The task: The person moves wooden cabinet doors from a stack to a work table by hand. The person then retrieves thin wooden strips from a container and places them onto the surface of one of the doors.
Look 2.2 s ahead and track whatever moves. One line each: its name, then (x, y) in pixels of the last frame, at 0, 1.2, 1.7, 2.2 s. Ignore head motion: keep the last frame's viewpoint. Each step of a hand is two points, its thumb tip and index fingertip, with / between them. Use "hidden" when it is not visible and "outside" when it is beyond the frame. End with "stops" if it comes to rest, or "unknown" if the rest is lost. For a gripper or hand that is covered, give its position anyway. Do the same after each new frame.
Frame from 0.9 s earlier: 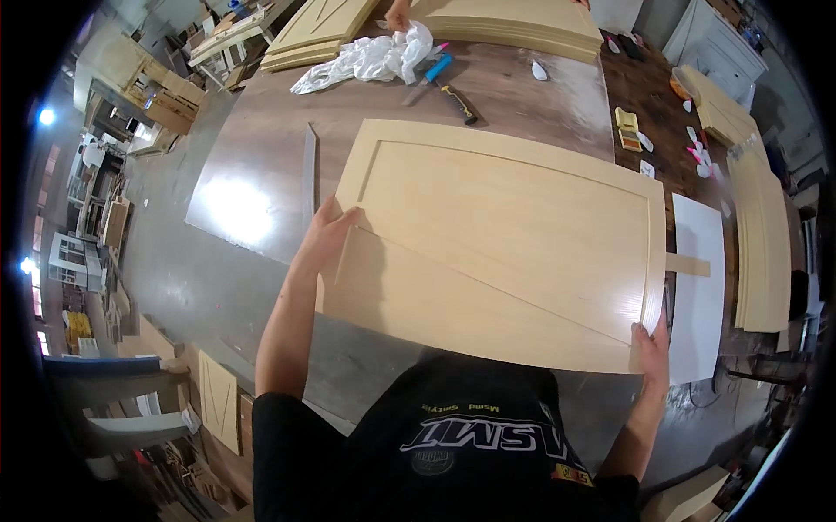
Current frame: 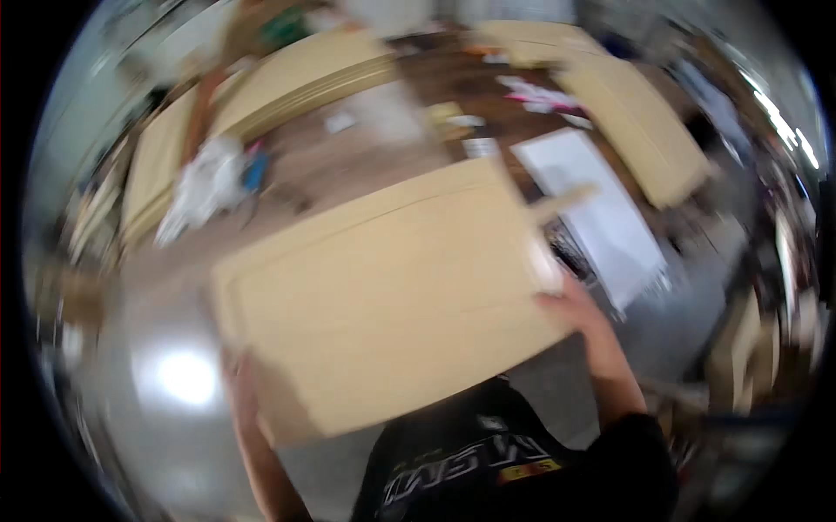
light wooden cabinet door: (392, 300) (400, 284) (387, 299) (380, 303)
right hand: (536, 297)/(534, 265) (523, 297)/(524, 264) (541, 278)/(541, 251) (541, 279)/(540, 253)

